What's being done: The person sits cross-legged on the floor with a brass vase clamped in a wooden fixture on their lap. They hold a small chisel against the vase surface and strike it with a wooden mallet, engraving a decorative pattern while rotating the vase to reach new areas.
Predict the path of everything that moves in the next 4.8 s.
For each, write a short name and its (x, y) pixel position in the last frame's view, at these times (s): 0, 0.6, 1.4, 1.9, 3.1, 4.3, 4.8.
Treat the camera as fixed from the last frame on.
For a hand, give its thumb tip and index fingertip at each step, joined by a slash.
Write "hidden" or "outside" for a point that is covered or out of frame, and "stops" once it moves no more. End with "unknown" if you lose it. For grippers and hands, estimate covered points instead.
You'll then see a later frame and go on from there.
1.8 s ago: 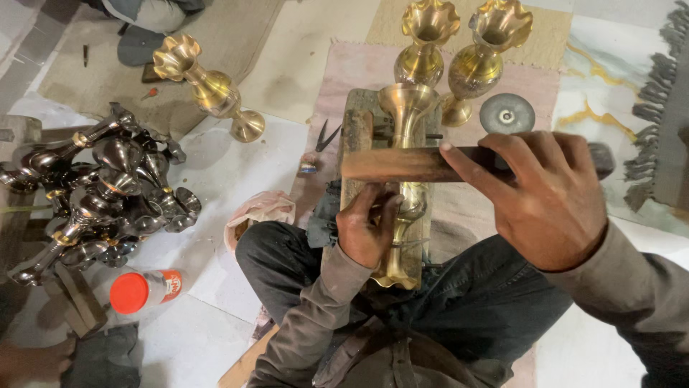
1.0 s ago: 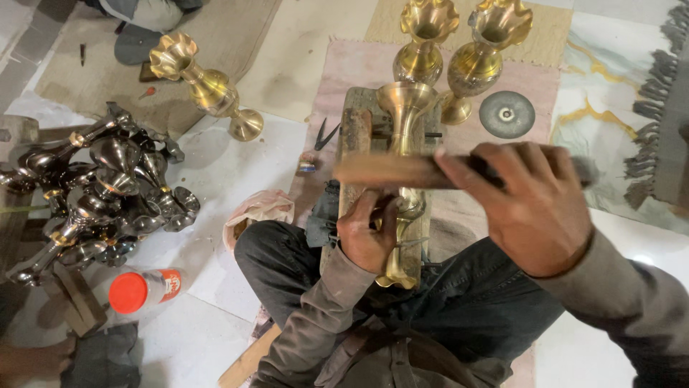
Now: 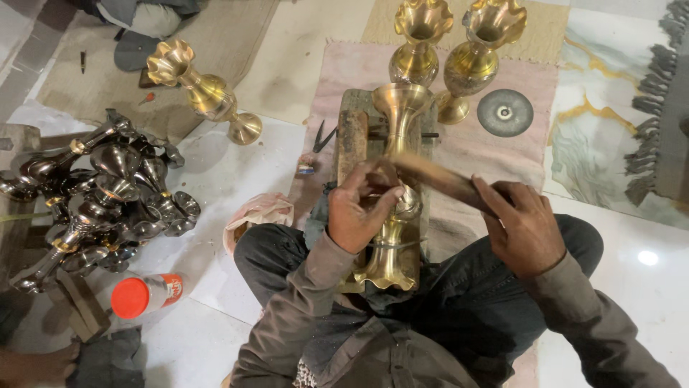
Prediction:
wooden mallet stick: (465, 191) (474, 177) (497, 167) (490, 174) (520, 228) (495, 231) (501, 240)
small metal chisel: (385, 190) (396, 184) (409, 188) (414, 188) (442, 203) (441, 209) (439, 216)
left hand: (398, 190)/(383, 155) (407, 195)/(407, 160) (407, 197)/(415, 175) (407, 199)/(419, 173) (420, 204)/(466, 196) (415, 213)/(458, 199) (416, 215)/(459, 212)
right hand: (485, 217)/(475, 177) (497, 203)/(484, 164) (520, 206)/(520, 156) (515, 209)/(511, 162) (493, 252)/(525, 225) (489, 263)/(503, 228) (488, 264)/(511, 238)

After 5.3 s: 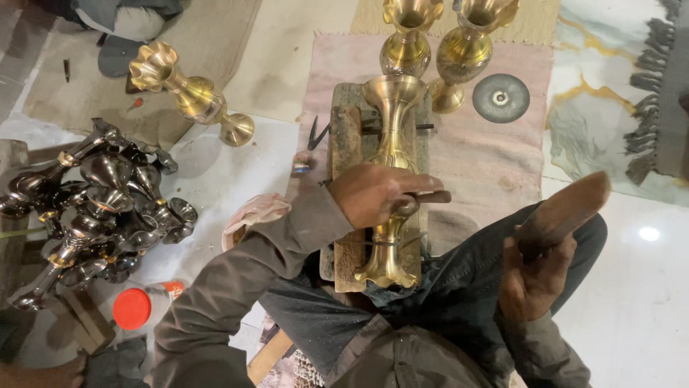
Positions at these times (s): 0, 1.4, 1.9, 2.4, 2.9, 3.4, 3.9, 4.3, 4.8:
wooden mallet stick: (551, 223) (513, 220) (534, 227) (502, 219) (485, 185) (487, 132) (457, 97) (445, 124) (420, 91)
small metal chisel: (428, 197) (429, 199) (428, 204) (416, 185) (374, 173) (376, 174) (370, 176) (375, 173) (365, 182)
left hand: (419, 210)/(444, 186) (420, 210)/(447, 184) (413, 210)/(441, 192) (404, 193)/(430, 176) (384, 188)/(382, 150) (384, 183)/(388, 146) (383, 182)/(379, 149) (386, 180)/(381, 150) (378, 182)/(370, 155)
right hand: (512, 243)/(552, 217) (507, 236)/(530, 206) (513, 240)/(550, 210) (498, 242)/(518, 207) (501, 214)/(493, 169) (520, 162)/(499, 112) (497, 124)/(463, 75) (486, 129)/(429, 113) (463, 113)/(423, 68)

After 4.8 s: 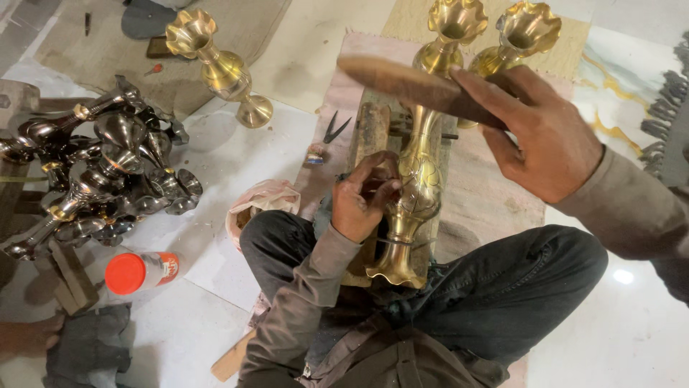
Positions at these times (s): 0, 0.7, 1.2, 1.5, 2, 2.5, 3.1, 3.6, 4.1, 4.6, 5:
wooden mallet stick: (458, 99) (426, 116) (444, 123) (469, 122) (450, 127) (440, 141) (480, 139) (479, 147) (468, 159) (454, 167) (486, 177)
small metal chisel: (382, 181) (375, 191) (375, 187) (376, 188) (377, 203) (378, 204) (379, 204) (380, 207) (382, 211) (383, 215) (384, 223)
left hand: (396, 183)/(392, 155) (389, 190)/(370, 166) (392, 186)/(381, 160) (392, 188)/(371, 161) (393, 195)/(379, 173) (394, 197)/(386, 182) (394, 197)/(388, 181) (397, 200)/(386, 188) (398, 203)/(391, 190) (399, 206)/(386, 187) (400, 209)/(392, 199)
right hand: (495, 127)/(465, 77) (464, 125)/(406, 100) (484, 140)/(425, 107) (473, 129)/(425, 116) (487, 124)/(415, 114) (464, 146)/(415, 132) (475, 153)/(429, 133) (473, 166)/(429, 141) (476, 172)/(436, 150) (477, 171)/(429, 156) (486, 187)/(444, 168)

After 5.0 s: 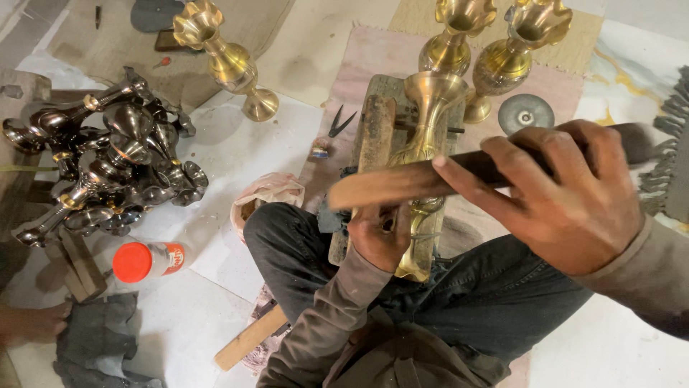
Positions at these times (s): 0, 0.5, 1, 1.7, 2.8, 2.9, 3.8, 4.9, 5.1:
wooden mallet stick: (490, 169) (512, 177) (491, 198) (523, 187) (548, 153) (542, 153) (501, 119) (514, 164) (523, 159)
small metal chisel: (388, 217) (368, 206) (398, 168) (415, 169) (417, 170) (418, 168) (395, 168) (405, 166) (410, 166)
left hand: (404, 203)/(396, 192) (384, 192)/(377, 186) (405, 182)/(413, 144) (408, 184)/(428, 147) (405, 180)/(423, 158) (409, 181)/(419, 165) (402, 181)/(403, 153) (403, 179)/(408, 143) (405, 182)/(410, 146)
right hand: (490, 180)/(448, 160) (526, 186)/(487, 162) (503, 229)/(503, 189) (542, 212)/(523, 173) (548, 182)/(563, 130) (546, 183)/(557, 130) (524, 146)/(511, 95) (539, 190)/(496, 152) (543, 175)/(499, 144)

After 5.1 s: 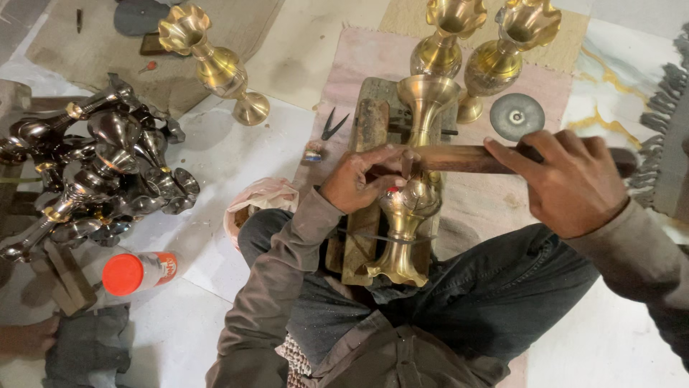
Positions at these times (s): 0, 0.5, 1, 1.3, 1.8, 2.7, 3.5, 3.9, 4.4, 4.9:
wooden mallet stick: (517, 160) (504, 131) (491, 112) (475, 103) (451, 111) (481, 184) (528, 178) (523, 191) (559, 209) (556, 213)
small metal chisel: (405, 168) (385, 172) (373, 178) (373, 182) (371, 184) (387, 142) (438, 160) (448, 169) (453, 178) (456, 185)
left hand: (400, 184)/(404, 148) (398, 183)/(394, 162) (391, 181)/(380, 157) (387, 182)/(371, 158) (384, 183)/(363, 159) (401, 160)/(402, 125) (429, 177)/(451, 139) (432, 184)/(463, 153) (434, 189)/(470, 166) (439, 192)/(478, 174)
right hand: (537, 175)/(493, 145) (528, 138)/(483, 118) (508, 119)/(451, 103) (493, 116)/(430, 92) (478, 126)/(421, 95) (491, 210)/(487, 169) (528, 208)/(540, 163) (535, 221)/(538, 179) (538, 234)/(570, 195) (532, 241)/(555, 208)

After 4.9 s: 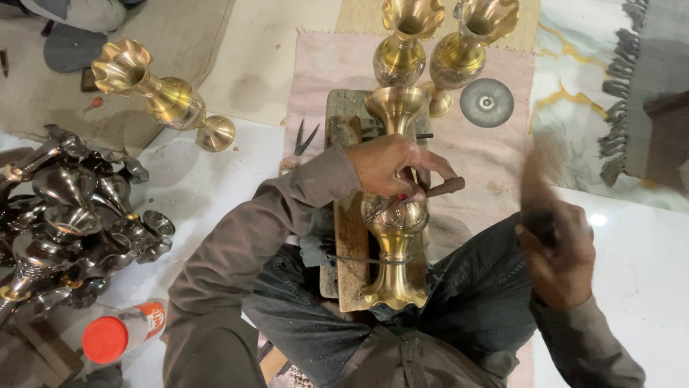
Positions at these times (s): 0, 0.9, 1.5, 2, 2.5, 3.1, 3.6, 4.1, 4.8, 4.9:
wooden mallet stick: (540, 203) (556, 269) (494, 235) (522, 223) (539, 176) (474, 127) (463, 101) (466, 94) (460, 122) (465, 104)
small metal chisel: (439, 190) (434, 216) (440, 201) (439, 201) (428, 172) (406, 158) (372, 164) (372, 164) (366, 166) (365, 165)
left hand: (424, 199)/(459, 176) (415, 216)/(447, 212) (421, 208)/(456, 194) (419, 206)/(452, 194) (412, 189)/(434, 160) (407, 176)/(406, 146) (385, 174)/(368, 147) (382, 179)/(364, 158) (376, 180)/(349, 151) (377, 177)/(351, 150)
right hand: (522, 232)/(540, 198) (536, 262)/(565, 250) (508, 263)/(506, 223) (537, 251)/(541, 222) (539, 206)/(555, 160) (507, 149)/(476, 112) (491, 109)/(438, 89) (481, 104)/(424, 88) (473, 120)/(430, 115) (465, 110)/(424, 104)

